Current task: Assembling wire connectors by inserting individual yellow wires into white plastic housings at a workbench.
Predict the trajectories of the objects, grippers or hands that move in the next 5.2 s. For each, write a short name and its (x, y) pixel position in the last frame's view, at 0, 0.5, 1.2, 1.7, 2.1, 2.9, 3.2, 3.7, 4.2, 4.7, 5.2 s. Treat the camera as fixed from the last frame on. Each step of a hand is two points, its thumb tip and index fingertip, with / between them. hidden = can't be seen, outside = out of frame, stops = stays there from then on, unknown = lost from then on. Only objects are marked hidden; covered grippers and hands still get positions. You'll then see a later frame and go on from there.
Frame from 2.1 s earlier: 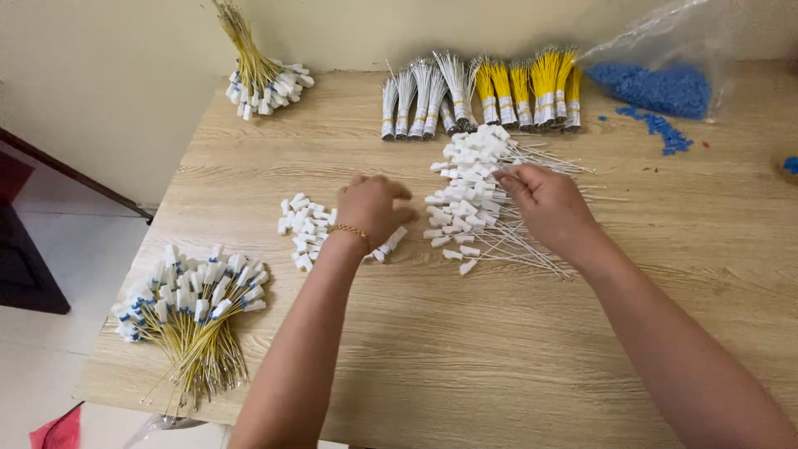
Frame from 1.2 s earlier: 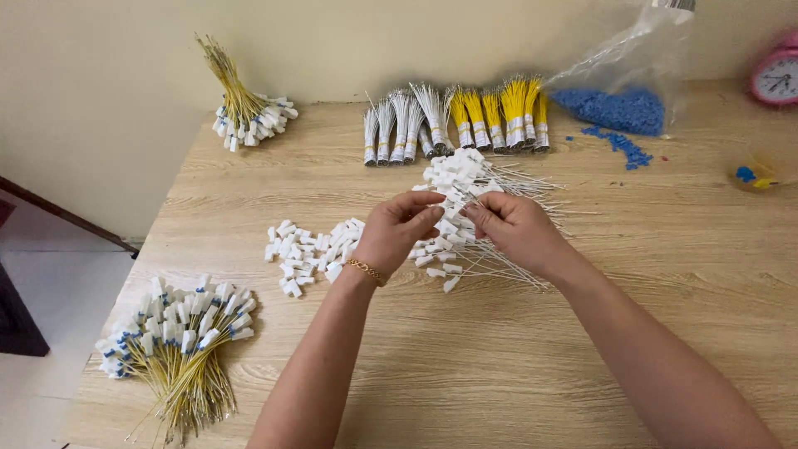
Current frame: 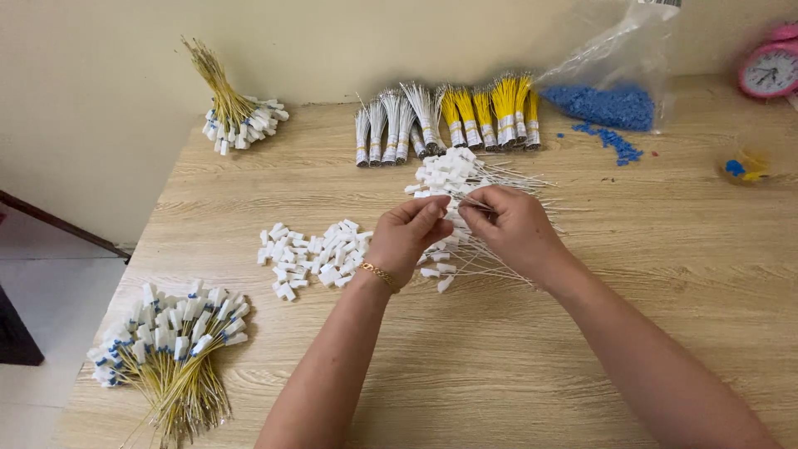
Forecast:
small bunch of white wires: (476, 205) (472, 215) (472, 214) (471, 215) (470, 198) (471, 212) (473, 207) (476, 214) stops
left hand: (437, 206)/(444, 202) (436, 208)/(441, 201) (443, 207)/(444, 209) (455, 215)/(449, 207) (372, 236)/(368, 233) (440, 214)/(444, 216) (438, 214)/(442, 217) (431, 209)/(440, 207) (440, 214)/(443, 217) stops
right hand: (463, 212)/(464, 206) (462, 221)/(462, 215) (462, 223)/(464, 220) (464, 219)/(464, 220) (461, 201)/(464, 197) (460, 213)/(459, 221) (465, 199)/(464, 210) (461, 223)/(462, 217) (461, 226)/(461, 224) (458, 222)/(458, 221) (454, 224)/(463, 225)

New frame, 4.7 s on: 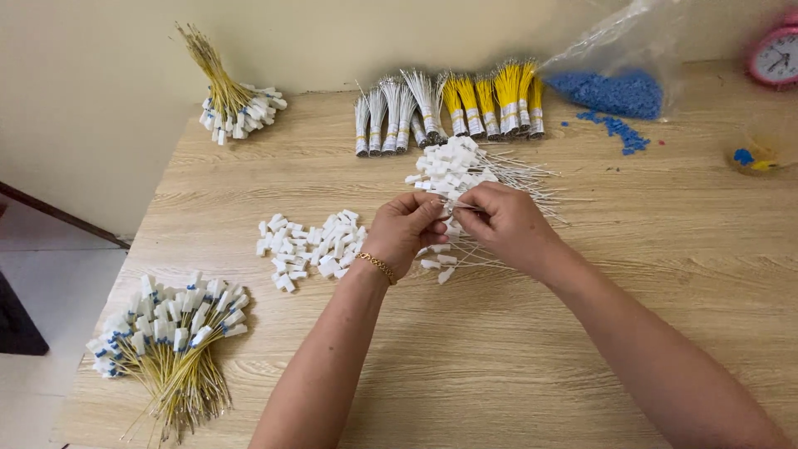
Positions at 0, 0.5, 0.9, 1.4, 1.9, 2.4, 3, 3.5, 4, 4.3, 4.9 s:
small bunch of white wires: (469, 207) (472, 207) (468, 204) (486, 183) (480, 191) (477, 200) (479, 194) (485, 192) (485, 194) stops
left hand: (441, 200)/(440, 203) (443, 199)/(441, 205) (452, 202)/(447, 201) (364, 213)/(355, 204) (364, 193)/(355, 194) (450, 197)/(449, 192) (453, 194)/(455, 196) (434, 187)/(446, 185) (426, 184)/(439, 188) (434, 185)/(444, 190) (436, 188)/(445, 193)
right hand: (459, 212)/(458, 211) (455, 214)/(463, 215) (466, 208)/(465, 210) (481, 184)/(480, 186) (472, 197)/(473, 193) (467, 203)/(467, 201) (468, 194)/(468, 197) (470, 202)/(468, 195) (471, 200)/(469, 201) stops

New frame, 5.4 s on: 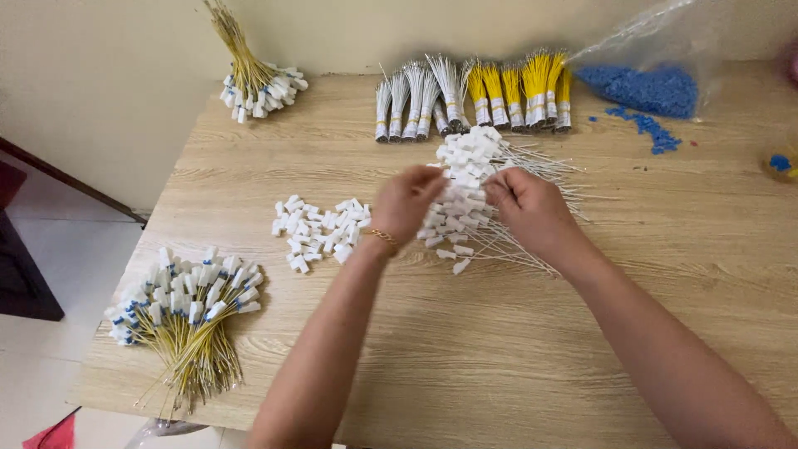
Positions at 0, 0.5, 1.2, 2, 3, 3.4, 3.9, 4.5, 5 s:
left hand: (445, 183)/(439, 176) (401, 223)/(398, 219) (421, 191)/(423, 178) (467, 189)/(468, 188) (446, 179)/(457, 186) (453, 177)/(458, 199) (456, 174)/(454, 194) (393, 209)/(379, 197) (385, 219)/(380, 213)
right hand: (491, 188)/(489, 195) (500, 179)/(495, 177) (484, 196)/(483, 188) (488, 185)/(487, 189) (485, 199)/(489, 192) (480, 201)/(484, 199) (482, 200)/(482, 198) (489, 182)/(485, 182) (498, 198)/(495, 197)

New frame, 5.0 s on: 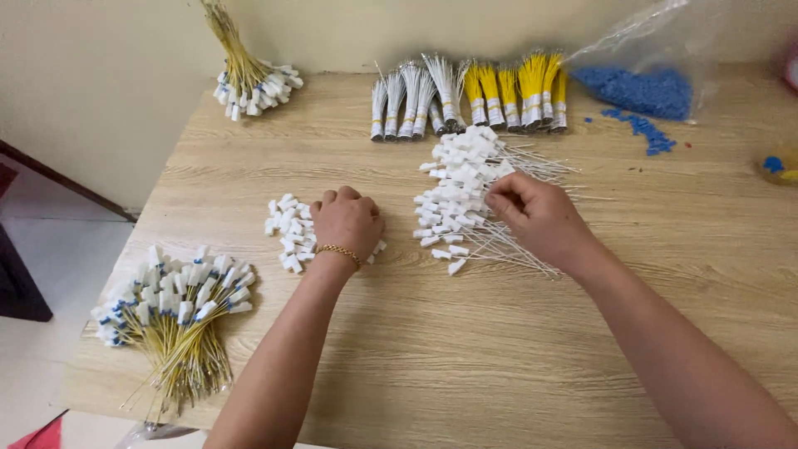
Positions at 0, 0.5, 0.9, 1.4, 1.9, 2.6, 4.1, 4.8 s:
small bunch of white wires: (499, 196) (493, 195) (480, 195) (477, 195) (482, 197) (485, 195) hidden hidden
white plastic housing: hidden hidden hidden (447, 185) (451, 187) (460, 194) hidden hidden
left hand: (379, 219)/(374, 214) (374, 215)/(368, 212) (377, 185)/(381, 175) (430, 175)/(438, 175) (434, 179)/(441, 178) (447, 185)/(450, 187) (359, 190)/(354, 172) (484, 247)/(486, 211)
right hand: (494, 197)/(490, 197) (488, 199)/(485, 198) (471, 199)/(471, 194) (468, 195)/(473, 198) (478, 198)/(483, 201) (476, 197)/(479, 196) (475, 185)/(481, 153) (532, 107)/(551, 115)

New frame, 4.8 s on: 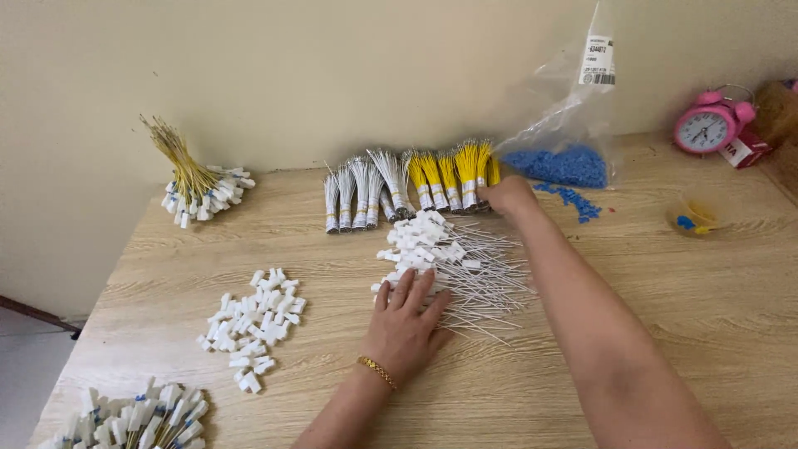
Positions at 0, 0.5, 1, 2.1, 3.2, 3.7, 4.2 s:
bundle of yellow wires: (434, 181) (430, 170) (433, 151) (455, 313) (423, 312) (443, 327) (463, 352)
white paper wrapper: (439, 197) hidden hidden (463, 265) (444, 269) (470, 293) (493, 315)
thin rubber band: hidden hidden hidden (463, 280) (455, 303) (485, 268) (537, 229)
left hand: (451, 332)/(448, 295) (455, 336)/(451, 294) (453, 337)/(449, 296) (465, 304)/(471, 279) (439, 304)/(443, 292) (457, 325)/(455, 299) (477, 342)/(495, 336)
right hand: (475, 191)/(493, 194) (426, 195)/(432, 209) (432, 156)/(445, 160) (472, 283)/(481, 282) (463, 301)/(455, 299) (485, 269)/(480, 269) (536, 236)/(535, 244)

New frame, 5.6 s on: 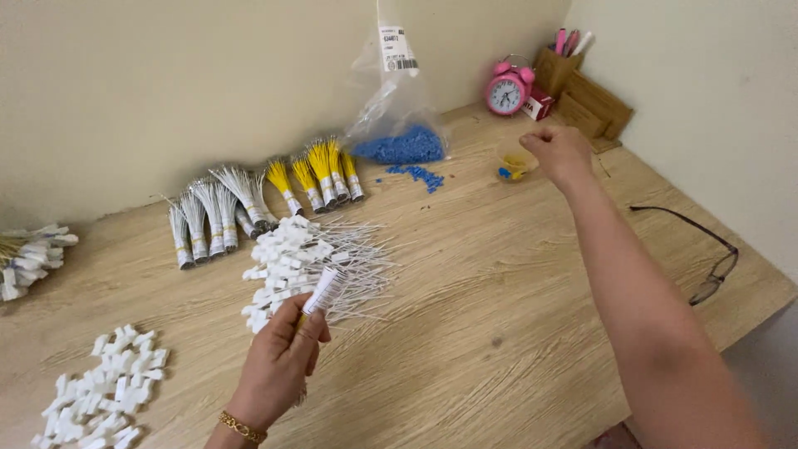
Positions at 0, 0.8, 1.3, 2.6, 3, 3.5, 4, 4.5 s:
bundle of yellow wires: (305, 324) (341, 306) (371, 330) (443, 343) (520, 250) (507, 250) (505, 251) (506, 245)
white paper wrapper: (323, 292) (357, 270) (420, 265) hidden hidden hidden hidden hidden
left hand: (320, 315)/(330, 307) (349, 304)/(337, 269) (369, 351)/(361, 296) (428, 362)/(436, 307) (310, 267)/(313, 263) (342, 259)/(338, 260) (286, 287)/(284, 276) (272, 332)/(270, 319)
right hand: (520, 139)/(523, 140) (367, 264)/(374, 230) (430, 269)/(424, 234) (459, 338)/(457, 336) (528, 260)/(536, 257) (499, 263)/(500, 237) (498, 267)/(499, 248) (511, 238)/(513, 232)

